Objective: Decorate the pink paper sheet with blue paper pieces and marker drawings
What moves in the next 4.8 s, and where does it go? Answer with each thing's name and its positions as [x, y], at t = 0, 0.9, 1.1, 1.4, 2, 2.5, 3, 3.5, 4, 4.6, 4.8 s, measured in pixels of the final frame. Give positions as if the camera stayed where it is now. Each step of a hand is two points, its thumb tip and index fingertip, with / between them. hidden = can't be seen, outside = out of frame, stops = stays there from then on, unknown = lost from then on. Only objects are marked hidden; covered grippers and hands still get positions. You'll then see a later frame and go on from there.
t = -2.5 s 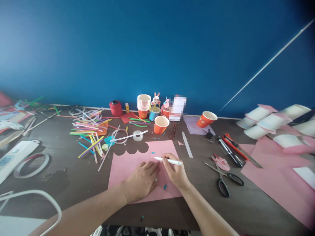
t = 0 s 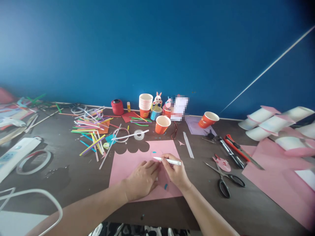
white marker pen: [167, 161] [187, 159] [192, 159] [172, 161] [171, 161] [170, 161] [171, 161] [169, 162] [168, 162] [177, 160] [174, 160]
right hand: [163, 159]/[160, 159] [184, 154]/[181, 155] [188, 155]/[184, 156] [169, 161]/[166, 159] [167, 160]/[164, 160] [166, 160]/[164, 161] [168, 159]/[166, 159] [165, 161]/[162, 161] [165, 161]/[162, 161] [174, 157]/[171, 159] [171, 158]/[168, 159]

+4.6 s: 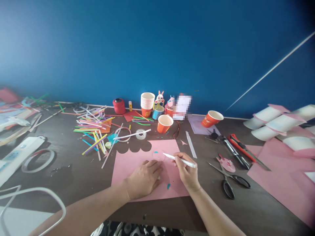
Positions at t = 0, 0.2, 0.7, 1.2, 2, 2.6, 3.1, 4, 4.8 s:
white marker pen: [180, 160] [177, 160] [173, 161] [177, 160] [181, 165] [172, 167] [168, 166] [197, 147] [197, 147]
left hand: [161, 180]/[165, 169] [161, 180]/[165, 168] [161, 181]/[165, 168] [160, 180]/[165, 169] [157, 170]/[157, 168] [158, 176]/[153, 174] [156, 178]/[154, 176] [157, 199]/[159, 180] [159, 203]/[157, 184]
right hand: [176, 157]/[174, 159] [174, 158]/[171, 159] [170, 159]/[166, 159] [175, 157]/[171, 159] [178, 161]/[175, 164] [162, 170]/[162, 173] [156, 172]/[155, 172] [193, 171]/[190, 163] [171, 184]/[167, 185]

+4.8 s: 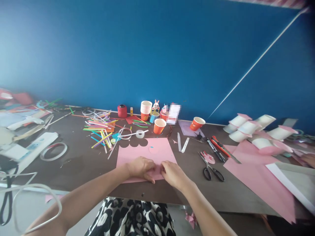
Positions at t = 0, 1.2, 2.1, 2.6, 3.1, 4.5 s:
pink paper sheet with scalloped edge: [146, 159] [154, 159] stops
small blue paper piece: [152, 147] [152, 147] [152, 147] [152, 147] [152, 147] [158, 150]
left hand: [155, 183]/[153, 171] [157, 152]/[157, 153] [155, 149]/[156, 150] [157, 145]/[158, 147] [156, 150]/[158, 151] [156, 150]/[159, 149]
right hand: [164, 170]/[161, 171] [168, 144]/[165, 141] [161, 150]/[157, 142] [162, 148]/[157, 140] [167, 145]/[166, 136] [166, 148]/[162, 139]

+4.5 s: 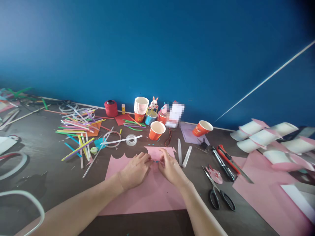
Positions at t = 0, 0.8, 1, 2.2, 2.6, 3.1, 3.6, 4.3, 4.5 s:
left hand: [149, 166]/[154, 164] [149, 163]/[153, 162] [148, 161]/[151, 160] [149, 163]/[150, 162] [149, 163]/[150, 164] [148, 163]/[150, 165] [147, 165]/[151, 165] [147, 161]/[148, 163] [147, 160]/[149, 162]
right hand: [162, 162]/[158, 150] [163, 163]/[157, 160] [162, 162]/[158, 160] [157, 162]/[154, 161] [154, 164]/[152, 166] [155, 166]/[153, 167] [159, 162]/[157, 163] [155, 167]/[154, 165] [155, 165]/[154, 164]

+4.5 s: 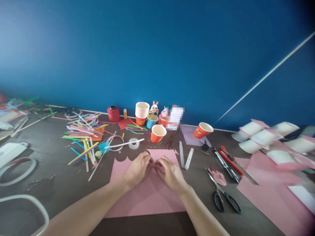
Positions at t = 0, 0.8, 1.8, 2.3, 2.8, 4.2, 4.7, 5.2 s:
small blue paper piece: hidden hidden hidden [153, 164] [152, 162] hidden [148, 159] [148, 160]
yellow glue stick: [125, 113] [125, 113] [125, 113] [125, 113] [125, 113] [113, 132] [157, 155] [158, 154]
left hand: [150, 163]/[151, 165] [152, 166]/[152, 166] [149, 168]/[152, 167] [148, 163]/[150, 164] [148, 163]/[150, 163] [145, 163]/[146, 162] [148, 158]/[148, 159] [150, 160]/[150, 162]
right hand: [158, 167]/[156, 166] [157, 166]/[157, 168] [158, 168]/[157, 169] [159, 166]/[156, 165] [125, 132]/[123, 134] [113, 134]/[112, 127] [154, 157]/[156, 152] [156, 156]/[157, 151]

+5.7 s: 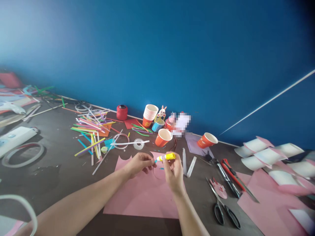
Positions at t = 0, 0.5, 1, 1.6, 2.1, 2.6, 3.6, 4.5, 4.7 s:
small blue paper piece: [156, 161] [161, 168] [162, 168] [163, 168] [158, 165] [155, 160] [160, 156] [98, 161] [99, 160]
yellow glue stick: [166, 157] [168, 162] [167, 163] [173, 160] [185, 156] hidden [182, 148] [169, 149] [169, 149]
left hand: [156, 161]/[154, 164] [158, 172]/[159, 172] [155, 174]/[158, 175] [155, 174]/[158, 175] [155, 164]/[158, 166] [153, 161]/[153, 163] [157, 158]/[157, 160] [98, 163]/[97, 167] [100, 162]/[98, 166]
right hand: [165, 159]/[167, 156] [168, 164]/[167, 163] [168, 165]/[166, 164] [170, 160]/[172, 159] [183, 154]/[183, 156] unknown

